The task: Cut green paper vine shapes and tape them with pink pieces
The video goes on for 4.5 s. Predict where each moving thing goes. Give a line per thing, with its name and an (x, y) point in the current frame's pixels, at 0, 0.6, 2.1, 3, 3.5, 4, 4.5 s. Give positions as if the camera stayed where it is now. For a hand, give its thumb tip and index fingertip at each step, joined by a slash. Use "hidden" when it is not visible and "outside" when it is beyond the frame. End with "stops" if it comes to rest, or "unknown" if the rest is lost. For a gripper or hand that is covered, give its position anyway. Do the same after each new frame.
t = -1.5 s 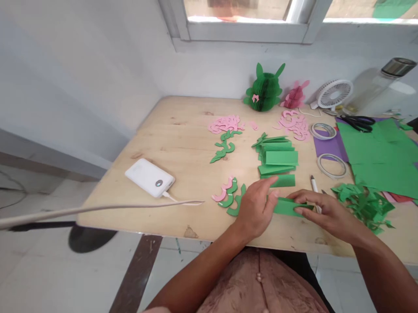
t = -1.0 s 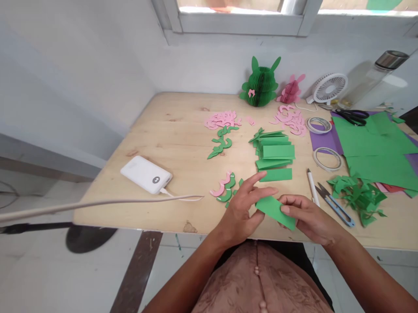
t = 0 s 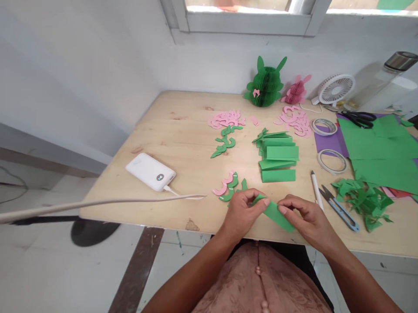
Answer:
green curved leaf cutout: (222, 149) (222, 149) (222, 149) (226, 145) (226, 143) (228, 139) (221, 145)
left hand: (271, 201)/(269, 206) (271, 198)/(268, 213) (233, 185)/(237, 180) (221, 154)/(224, 144) (223, 151)/(225, 147) (218, 146)/(221, 140) (219, 146)/(220, 141)
right hand: (278, 208)/(276, 216) (280, 215)/(282, 225) (291, 215)/(293, 228) stops

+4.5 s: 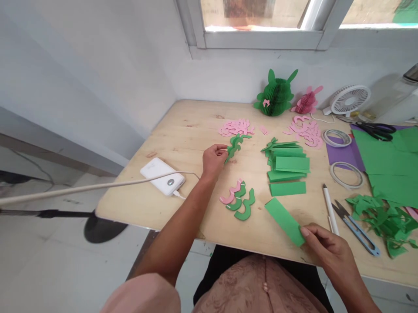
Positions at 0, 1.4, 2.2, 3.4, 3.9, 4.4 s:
green curved leaf cutout: (231, 153) (276, 202) (274, 202) (260, 202) (281, 213) (299, 217)
green wavy vine cutout: (234, 146) (290, 191) (287, 195) (265, 152) stops
left hand: (229, 154)/(229, 149) (273, 202)/(270, 195) (269, 205)/(269, 200) (253, 209)/(251, 202) (278, 222)/(271, 215) (271, 236)/(277, 228)
right hand: (300, 230)/(302, 243) (292, 199)/(290, 203) (296, 192)/(292, 194) (282, 156)/(276, 154) (290, 225)/(284, 216) (297, 218)/(297, 223)

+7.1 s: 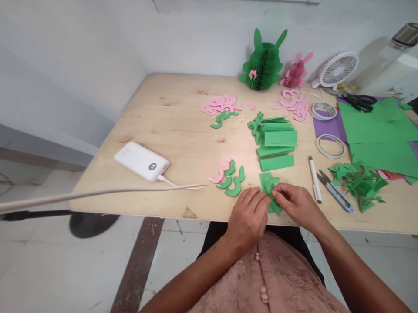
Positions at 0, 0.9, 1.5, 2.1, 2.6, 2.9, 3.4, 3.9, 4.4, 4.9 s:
right hand: (272, 193)/(277, 203) (274, 193)/(274, 196) (274, 191)/(282, 201) (276, 190)/(279, 194) (279, 189)/(279, 191) (283, 189)/(278, 193) (278, 188)/(278, 199) (275, 188)/(271, 196) (280, 181)/(272, 173) (281, 212)/(274, 204)

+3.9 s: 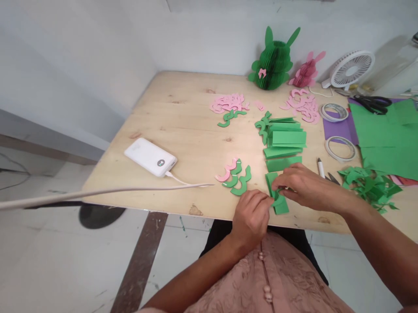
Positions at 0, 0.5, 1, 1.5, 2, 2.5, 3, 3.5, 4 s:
left hand: (266, 207)/(276, 202) (267, 206)/(277, 203) (269, 206)/(278, 203) (272, 211)/(277, 207) (274, 213)/(278, 212) (275, 213)/(279, 211) (272, 215)/(277, 212) stops
right hand: (282, 189)/(278, 197) (288, 182)/(280, 174) (288, 213)/(281, 205) (284, 214)/(277, 205) stops

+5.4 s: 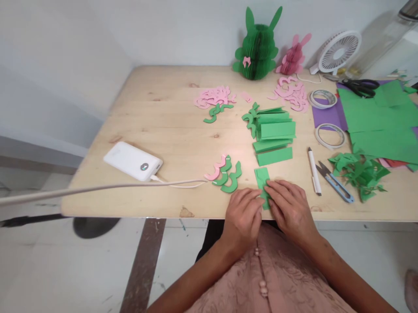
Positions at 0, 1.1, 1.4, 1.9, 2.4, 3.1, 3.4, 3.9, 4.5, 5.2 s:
left hand: (258, 209)/(268, 204) (262, 211)/(264, 209) (267, 207)/(263, 211) (265, 207)/(263, 206) stops
right hand: (273, 200)/(264, 189) (272, 201)/(264, 190) (272, 200)/(263, 190) (270, 200)/(264, 189) (271, 200)/(264, 189) (271, 200)/(263, 190) (271, 201)/(263, 189) (272, 201)/(264, 189) (351, 187)/(350, 176) (330, 178)/(328, 168)

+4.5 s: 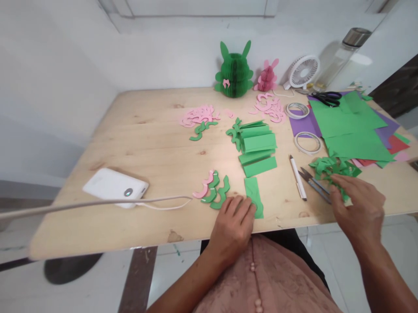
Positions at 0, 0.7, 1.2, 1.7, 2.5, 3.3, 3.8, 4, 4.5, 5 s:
thin white tape roll: (308, 143) (308, 143) (308, 143) (307, 142) (271, 201) (281, 245) (280, 233) (280, 228) (282, 218) (281, 212)
blue thread snips: (317, 186) (317, 186) (317, 186) (317, 186) (317, 186) (317, 186) (319, 187) (318, 186) (323, 188) (323, 206)
left hand: (252, 218)/(257, 209) (253, 218)/(257, 209) (252, 218)/(257, 209) (253, 218)/(257, 209) (260, 233)/(270, 219) (286, 267)/(284, 269) (273, 236)/(279, 245) (274, 234)/(279, 243) (278, 234)/(283, 239) (279, 230)/(282, 235)
right hand: (331, 188)/(328, 178) (311, 182)/(308, 173) (315, 154)/(311, 152) (302, 148)/(304, 150) (290, 220)/(286, 217) (318, 208)/(307, 195) (318, 190)/(315, 183) (318, 191)/(317, 182) (325, 194)/(320, 181) (330, 212)/(313, 199)

